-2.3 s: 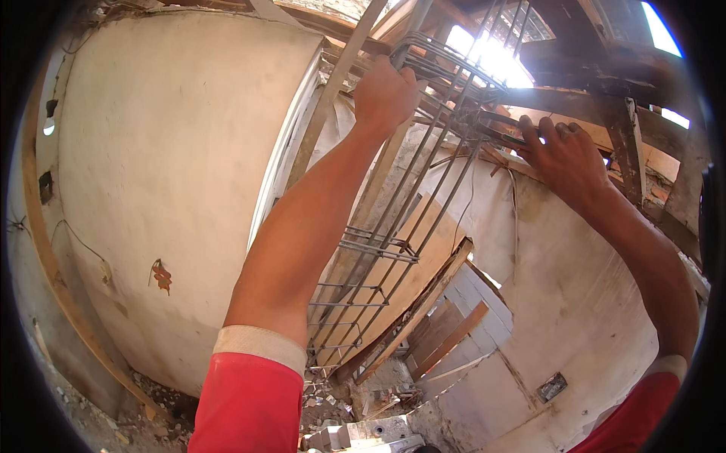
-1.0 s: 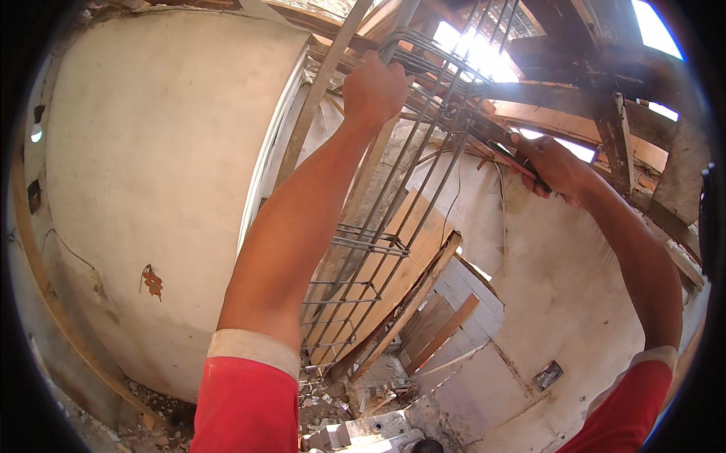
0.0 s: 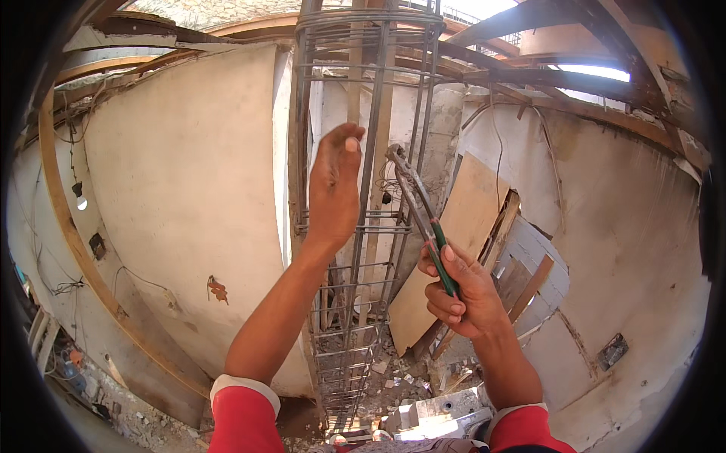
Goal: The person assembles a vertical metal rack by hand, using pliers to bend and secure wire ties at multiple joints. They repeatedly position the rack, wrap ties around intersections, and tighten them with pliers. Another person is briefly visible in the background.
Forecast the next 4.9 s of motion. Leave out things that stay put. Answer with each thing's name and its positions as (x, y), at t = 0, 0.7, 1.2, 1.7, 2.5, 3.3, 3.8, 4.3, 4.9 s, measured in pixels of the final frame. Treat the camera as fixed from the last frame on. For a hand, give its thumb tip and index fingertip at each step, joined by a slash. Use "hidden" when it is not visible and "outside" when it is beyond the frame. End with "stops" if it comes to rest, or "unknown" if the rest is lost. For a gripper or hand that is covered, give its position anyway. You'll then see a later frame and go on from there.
green-handled pincer pliers: (425, 215) (443, 209) (395, 237) (395, 248) stops
bundle of thin tie wires: hidden (313, 324) (320, 344) (342, 327) (345, 246) (326, 193) (356, 153) (383, 139) (393, 138)
single thin tie wire: hidden hidden hidden hidden (437, 150) (427, 100) (422, 92) (431, 81) (430, 77)
left hand: (356, 141)/(354, 125) (306, 299)/(313, 310) (310, 323)/(317, 322) (336, 301)/(341, 307) (378, 234)/(347, 217) (383, 136)/(373, 127) (417, 120)/(400, 106) (411, 90)/(403, 96) (409, 84)/(407, 93)
right hand: (451, 244)/(428, 246) (423, 244)/(419, 227) (391, 256)/(386, 249) (392, 276)/(408, 254) (454, 151)/(430, 153) (434, 102)/(421, 100) (435, 93)/(419, 90) (459, 76)/(450, 69) (451, 68)/(445, 63)

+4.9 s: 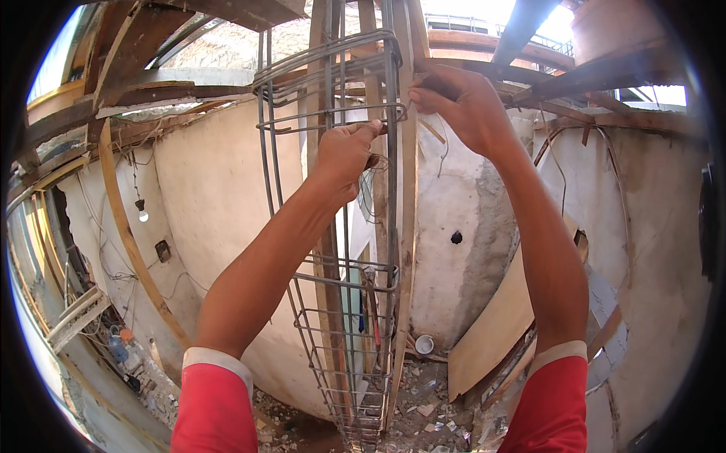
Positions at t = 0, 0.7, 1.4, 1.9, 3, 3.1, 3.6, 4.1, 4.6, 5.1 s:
bundle of thin tie wires: (370, 187) (404, 171) (412, 166) (408, 170) (411, 170) (412, 170) (415, 172) (415, 170) (414, 169) (406, 177)
single thin tie wire: (402, 110) (393, 98) (392, 102) (392, 101) (398, 102) stops
left hand: (380, 123)/(388, 133) (391, 103)/(395, 112) (396, 100)/(398, 114) (394, 102)/(395, 115) (400, 102)/(403, 114) (401, 103)/(405, 116) (401, 103)/(406, 116) (401, 104)/(406, 115) (401, 102)/(406, 114) (398, 112)/(406, 117)
right hand: (413, 93)/(416, 88) (391, 86)/(399, 88) (382, 90)/(383, 95) (397, 96)/(394, 88) (404, 97)/(404, 99) (404, 100)/(402, 99) (408, 100)/(406, 95) (407, 100)/(406, 96) (407, 100)/(410, 105) (407, 92)/(406, 85)

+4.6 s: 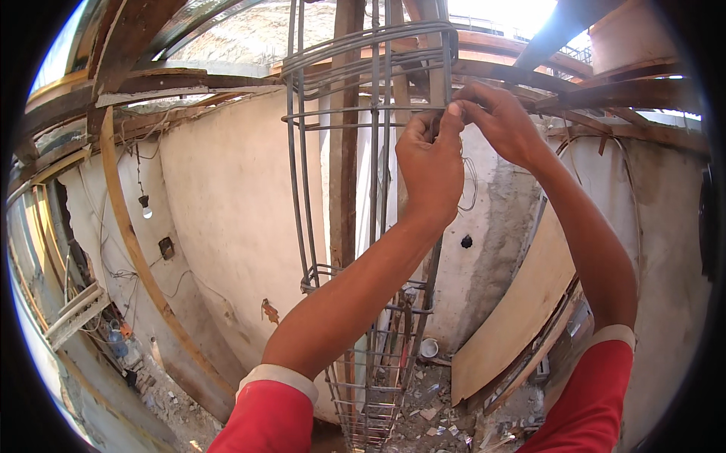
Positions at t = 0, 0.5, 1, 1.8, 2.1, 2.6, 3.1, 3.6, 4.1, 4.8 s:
green-handled pincer pliers: (403, 324) (403, 324) (403, 324) (403, 324) (403, 324) (403, 324) (403, 324) (403, 320) (532, 236) (529, 129)
bundle of thin tie wires: (466, 181) (456, 188) (402, 138) hidden hidden hidden hidden hidden hidden hidden
single thin tie wire: (454, 105) (457, 107) (457, 108) (465, 115) (469, 139) (461, 114) stops
left hand: (459, 105)/(458, 119) (454, 117)/(458, 122) (418, 126)/(412, 126) (431, 91)/(417, 83) (443, 120)/(432, 108) (447, 121)/(429, 112) (444, 109)/(430, 107) (438, 136)/(427, 109) (424, 125)/(449, 133) (440, 120)/(457, 123)
right hand: (459, 104)/(459, 109) (460, 95)/(456, 87) (475, 106)/(471, 94) (477, 99)/(468, 114) (445, 187)/(450, 189) (486, 125)/(477, 107) (496, 149)/(508, 124) (398, 337)/(399, 334) (533, 242)/(521, 230) (554, 159)/(535, 140)

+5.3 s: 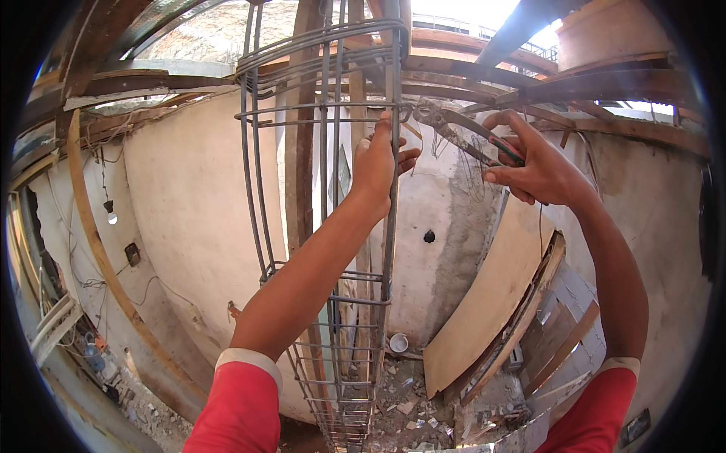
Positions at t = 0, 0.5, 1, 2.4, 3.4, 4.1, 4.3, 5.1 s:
green-handled pincer pliers: (471, 136) (475, 129) (477, 106) (473, 103) (469, 144) (471, 127) (443, 136) (470, 149)
bundle of thin tie wires: hidden hidden hidden hidden (422, 139) (420, 142) (417, 149) (409, 146)
left hand: (384, 125)/(398, 131) (380, 112)/(405, 115) (380, 114)/(405, 117) (375, 114)/(398, 118) (388, 114)/(406, 120) (391, 113)/(403, 120) (395, 117)/(402, 125) (389, 108)/(407, 123)
right hand: (490, 175)/(486, 145) (502, 154)/(495, 133) (522, 116)/(505, 94) (509, 116)/(514, 99) (489, 173)/(484, 174) (491, 145)/(482, 124) (444, 160)/(455, 165) (491, 185)/(493, 180)

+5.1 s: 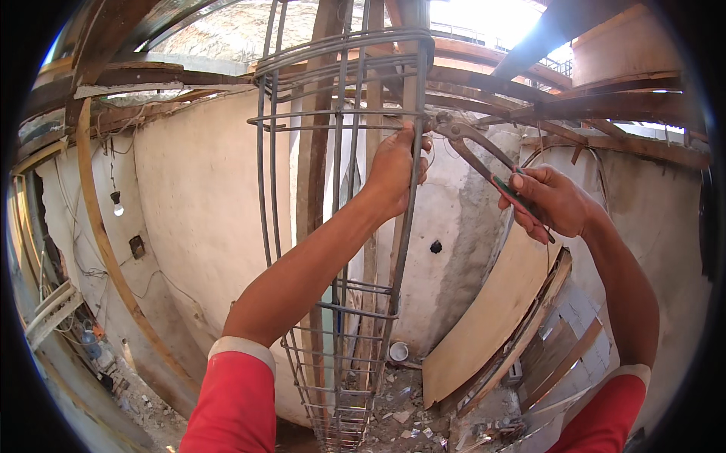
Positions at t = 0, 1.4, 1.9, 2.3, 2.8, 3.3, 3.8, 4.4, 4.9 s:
green-handled pincer pliers: (490, 166) (496, 160) (499, 139) (497, 155) (491, 164) (496, 153) (496, 145) (487, 148) (498, 155)
bundle of thin tie wires: (427, 159) (428, 154) (432, 157) (443, 159) (439, 157) (431, 172) (454, 154) (468, 166) hidden
left hand: (409, 119)/(426, 135) (407, 126)/(429, 136) (408, 124)/(429, 134) (408, 125)/(429, 136) (409, 129)/(430, 136) (435, 165)/(433, 142) (456, 140)/(453, 137) (444, 136)/(467, 139) (442, 96)/(478, 105)
right hand: (508, 203)/(509, 198) (516, 191)/(526, 194) (524, 168)/(536, 147) (512, 193)/(530, 182) (512, 174)/(518, 213) (516, 190)/(523, 154) (524, 174)/(513, 140) (516, 175)/(514, 154) (512, 186)/(531, 168)

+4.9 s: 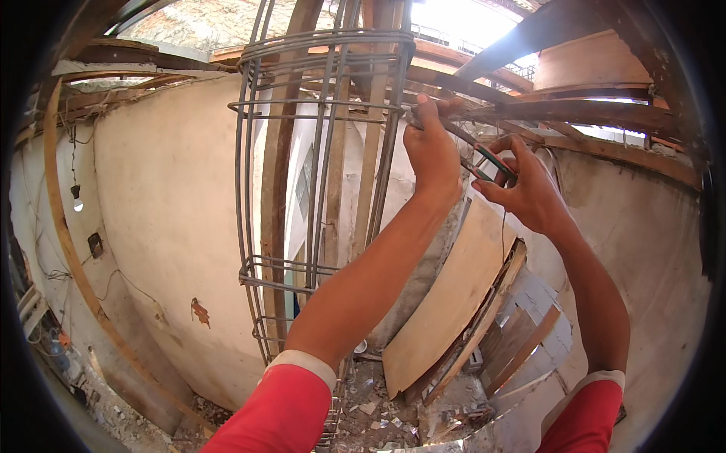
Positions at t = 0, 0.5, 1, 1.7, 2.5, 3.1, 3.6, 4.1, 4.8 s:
green-handled pincer pliers: (467, 149) (466, 163) (465, 159) (447, 318) (310, 425) (347, 319) (340, 357) (307, 360) hidden
bundle of thin tie wires: hidden hidden hidden (423, 317) (229, 369) (230, 413) (253, 402) (258, 389) (206, 323)
left hand: (421, 94)/(451, 105) (433, 103)/(450, 118) (420, 97)/(454, 115) (442, 296)/(438, 297) (232, 357)/(237, 359) (226, 398)/(240, 402) (249, 386)/(265, 391) (272, 388)/(268, 382) (200, 313)/(217, 300)
right hand: (479, 178)/(496, 163) (484, 165)/(490, 206) (499, 162)/(498, 192) (446, 344)/(451, 328) (326, 444)/(320, 445) (342, 345)/(338, 338) (337, 374)/(340, 366) (274, 383)/(267, 375) (216, 236)/(209, 245)

